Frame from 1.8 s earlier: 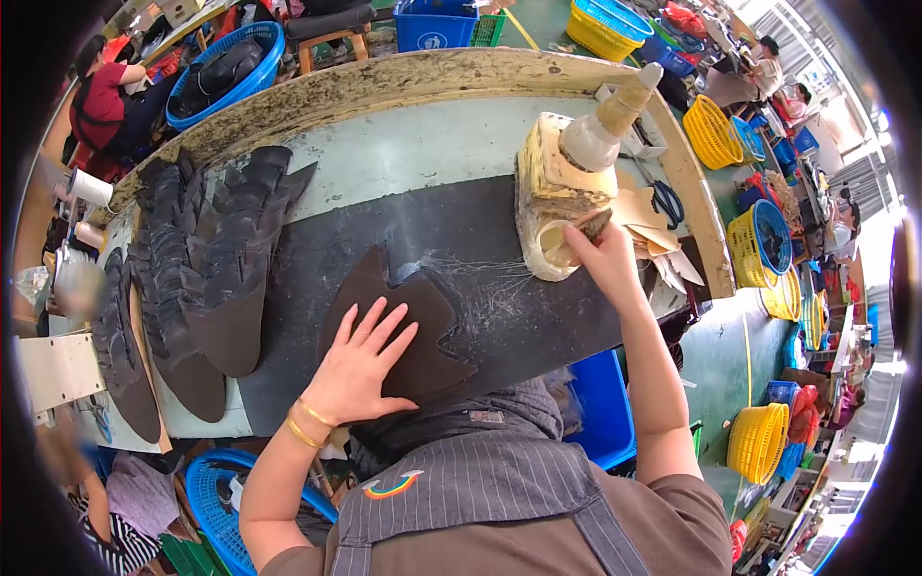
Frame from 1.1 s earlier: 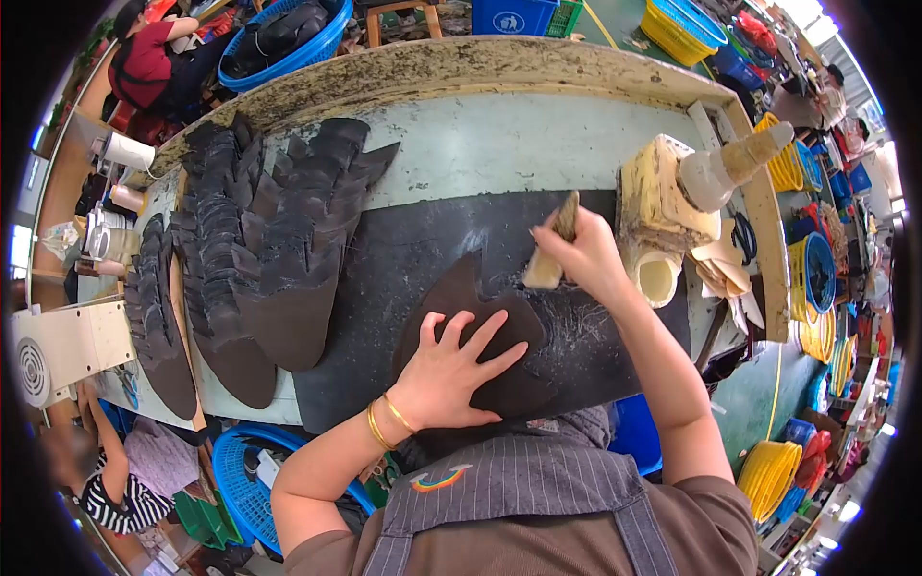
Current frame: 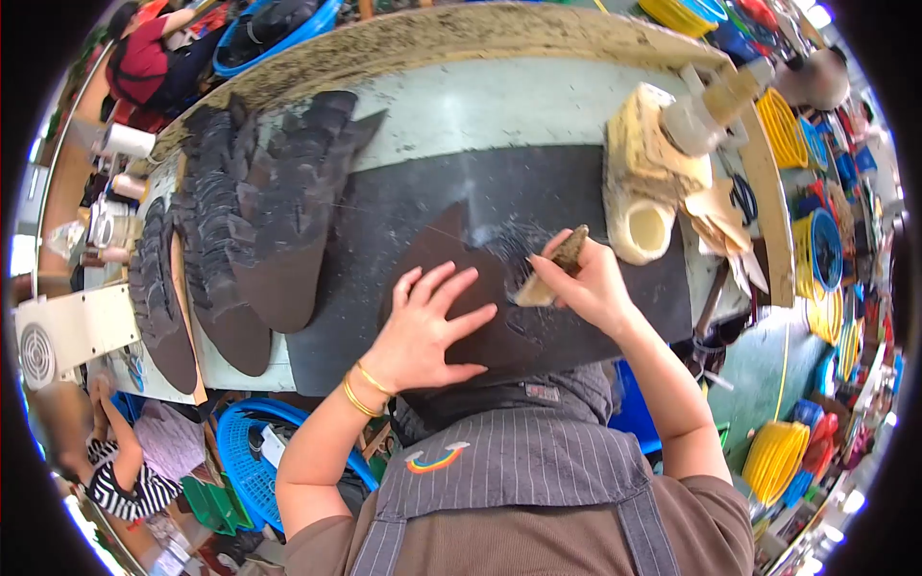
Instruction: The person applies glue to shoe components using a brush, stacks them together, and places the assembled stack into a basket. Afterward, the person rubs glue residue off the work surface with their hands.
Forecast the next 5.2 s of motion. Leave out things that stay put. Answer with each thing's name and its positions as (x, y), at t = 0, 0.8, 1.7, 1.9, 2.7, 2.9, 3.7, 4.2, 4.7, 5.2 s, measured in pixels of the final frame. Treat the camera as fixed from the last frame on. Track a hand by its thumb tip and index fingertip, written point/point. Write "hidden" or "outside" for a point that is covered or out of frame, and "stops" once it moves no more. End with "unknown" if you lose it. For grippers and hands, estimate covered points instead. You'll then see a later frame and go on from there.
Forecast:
glue brush: (555, 268) (518, 288) (467, 214) (508, 182) (678, 295) (682, 228) (512, 193) (553, 242) (513, 226) (493, 234)
brown leather shoe piece: (455, 298) (444, 306) (454, 301) (454, 299) (275, 311) stops
left hand: (474, 370)/(491, 315) (473, 368)/(470, 329) (469, 368)/(469, 328) (462, 360)/(472, 325) (317, 315)/(272, 274) (480, 390)/(488, 301) (480, 372)/(495, 303) (478, 372)/(494, 322) (479, 372)/(490, 330) (478, 374)/(474, 335)
right hand: (533, 261)/(542, 262) (494, 299)/(509, 292) (452, 218)/(455, 209) (503, 184)/(503, 173) (662, 292)/(673, 290) (672, 219)/(675, 218) (489, 191)/(505, 194) (536, 240)/(547, 243) (494, 221)/(501, 226) (472, 235)/(488, 235)

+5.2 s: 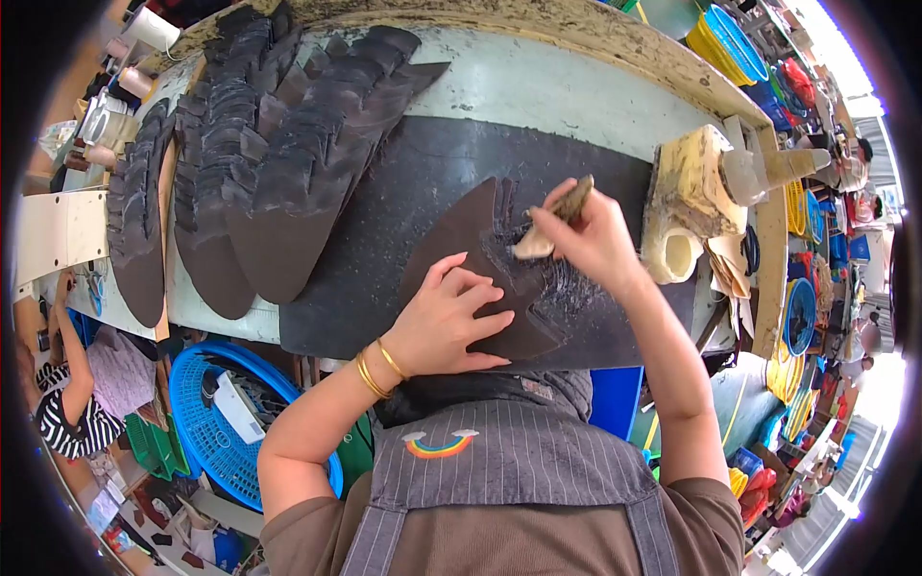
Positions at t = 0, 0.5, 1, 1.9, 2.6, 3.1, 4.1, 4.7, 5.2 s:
glue brush: (555, 220) (562, 324) (511, 230) (544, 363) (700, 256) (584, 207) (594, 290) (536, 244) (547, 304)
brown leather shoe piece: (473, 278) (466, 277) (476, 284) (265, 291) (290, 278) stops
left hand: (499, 361)/(505, 320) (498, 363)/(497, 324) (499, 361)/(493, 320) (270, 393)/(243, 355) (491, 350)/(515, 297) (496, 356)/(529, 292) (492, 354)/(521, 305) (491, 356)/(500, 315) (488, 357)/(487, 318)
right hand: (535, 216)/(547, 220) (546, 339)/(556, 328) (501, 239)/(506, 227) (525, 372)/(530, 344) (691, 244)/(692, 245) (572, 194)/(576, 204) (580, 276)/(584, 282) (518, 239)/(531, 241) (526, 306)/(538, 302)

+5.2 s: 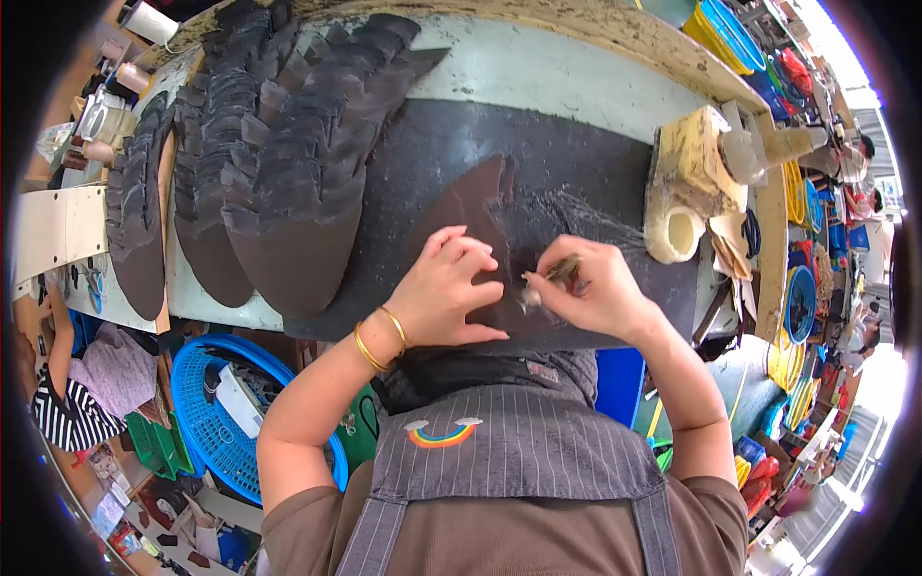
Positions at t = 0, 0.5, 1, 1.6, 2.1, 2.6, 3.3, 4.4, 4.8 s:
glue brush: (555, 278) (529, 166) (630, 225) (688, 314) (687, 290) (725, 243) (583, 188) (540, 235) (548, 297)
brown leather shoe piece: (473, 259) (472, 257) (478, 259) (285, 247) (283, 282) stops
brown leather shoe piece: hidden hidden hidden (499, 270) (514, 241) (493, 279) (483, 270) (470, 276) (470, 275)
left hand: (495, 336)/(493, 296) (498, 333)/(492, 291) (484, 311)/(499, 282) (285, 349)/(257, 308) (481, 285)/(519, 252) (482, 332)/(518, 292) (499, 352)/(531, 291) (492, 358)/(504, 304) (489, 333)/(488, 285)
right hand: (534, 280)/(545, 276) (514, 171)/(520, 162) (615, 231)/(620, 219) (675, 305)/(687, 310) (671, 298)/(683, 292) (724, 219)/(719, 225) (565, 173)/(571, 181) (516, 232)/(527, 226) (530, 310)/(537, 297)

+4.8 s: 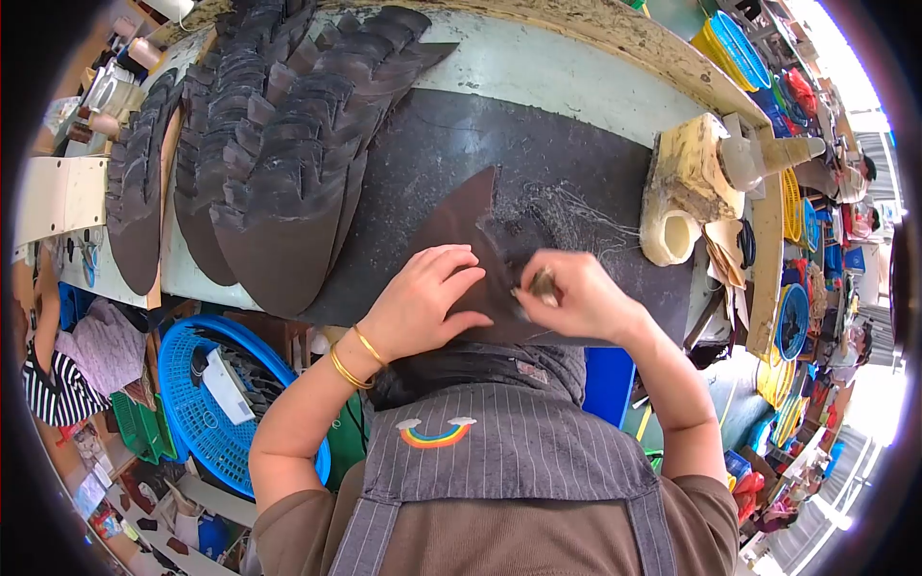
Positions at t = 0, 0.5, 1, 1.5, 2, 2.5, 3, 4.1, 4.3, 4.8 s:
glue brush: (542, 288) (563, 187) (558, 149) (680, 261) hidden hidden hidden hidden hidden hidden
brown leather shoe piece: (464, 264) (469, 266) (468, 269) (277, 288) hidden hidden hidden hidden hidden hidden
stack of glued leather shoe pieces: (314, 156) (314, 156) (314, 156) (298, 175) (311, 174) (358, 150) (334, 168) (334, 228) (268, 332) (214, 423)
left hand: (481, 323)/(482, 274) (460, 255)/(460, 219) (472, 244)/(446, 205) (236, 301)/(234, 281) (242, 288)/(254, 272) (256, 280)/(261, 249) (246, 274)/(252, 249) (247, 381)/(249, 348) (266, 463)/(258, 438) (248, 478)/(240, 463)
right hand: (523, 300)/(531, 287) (547, 193)/(552, 185) (555, 152)/(563, 145) (672, 281)/(677, 251) (465, 63)/(480, 58) (412, 37)/(410, 44) (416, 55)/(411, 45) (334, 202)/(323, 144) (231, 366)/(205, 327) (188, 422)/(174, 405)

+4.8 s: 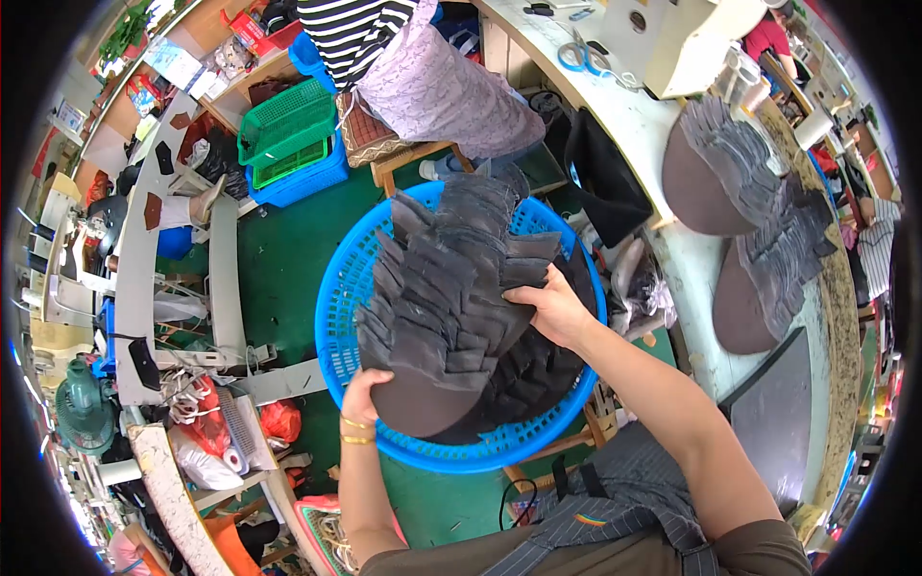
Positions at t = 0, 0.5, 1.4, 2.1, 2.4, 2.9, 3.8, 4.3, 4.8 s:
yellowed glue dispenser: (795, 534) (795, 534) (795, 534) (794, 539) (794, 539) (821, 518) (813, 523) stops
bunch of tan paper patterns: outside outside outside outside outside outside outside outside (785, 575)
left hand: (387, 375)/(391, 349) (391, 322)/(391, 315) (816, 472)/(832, 459) (793, 539)/(819, 527) (792, 537)/(819, 525) (836, 508)/(846, 479) (762, 502)/(784, 480) (762, 493)/(777, 474) (757, 495)/(775, 476)
right hand: (508, 297)/(506, 258) (527, 324)/(529, 308) unknown

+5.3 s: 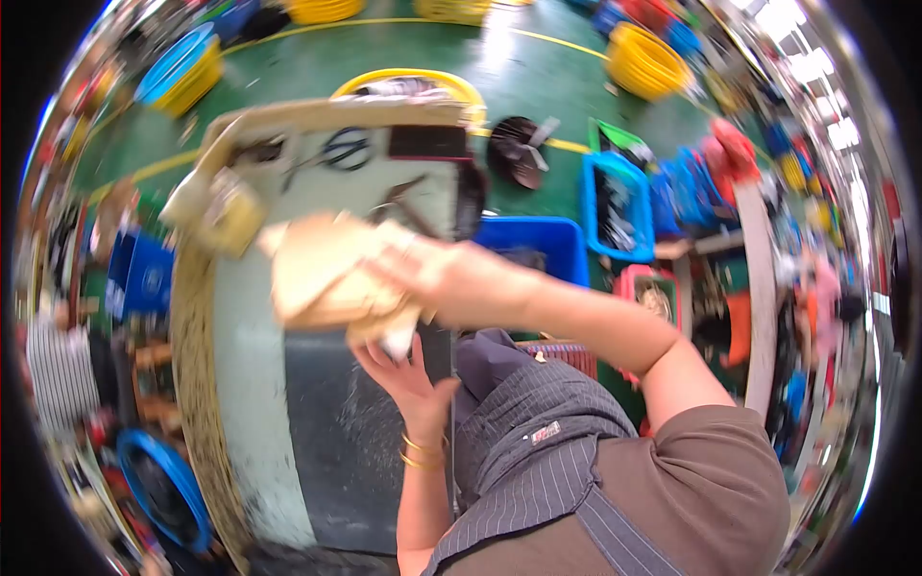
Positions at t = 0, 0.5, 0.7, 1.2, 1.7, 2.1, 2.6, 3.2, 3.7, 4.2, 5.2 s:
bunch of tan paper patterns: (343, 276) (634, 261) (667, 256) (632, 257) (619, 281) (651, 297) hidden hidden hidden hidden hidden
pink plastic basket: (648, 302) (648, 302) (648, 302) (650, 315) (661, 309) (697, 328) (666, 273) (581, 227) (552, 218) (563, 208) (686, 298)
green plastic basket of tan strips: (653, 305) (653, 305) (653, 305) (652, 314) (667, 313) (717, 330) (680, 282) (594, 221) (552, 214) (567, 199) (700, 281)
blue plastic bin: (530, 252) (530, 252) (530, 252) (530, 252) (530, 252) (530, 252) (530, 252) (507, 237) hidden hidden (640, 219)
left hand: (457, 375)/(380, 332) (620, 288)/(622, 279) (643, 272)/(640, 269) (628, 255)/(622, 258) (617, 279)/(614, 283) (649, 292)/(628, 296) (556, 287)/(539, 302) (516, 294)/(517, 294) (491, 362)/(493, 364) (550, 247)/(543, 248) (671, 284)/(668, 282)
right hand: (418, 295)/(367, 257) (623, 323)/(642, 280) (679, 299)/(680, 282) (631, 324)/(626, 322) (654, 337)/(652, 337) (688, 362)/(679, 360) (678, 319)/(672, 314) (631, 277)/(622, 274) (571, 271)/(565, 269) (577, 267)/(574, 267) (666, 325)/(661, 324)

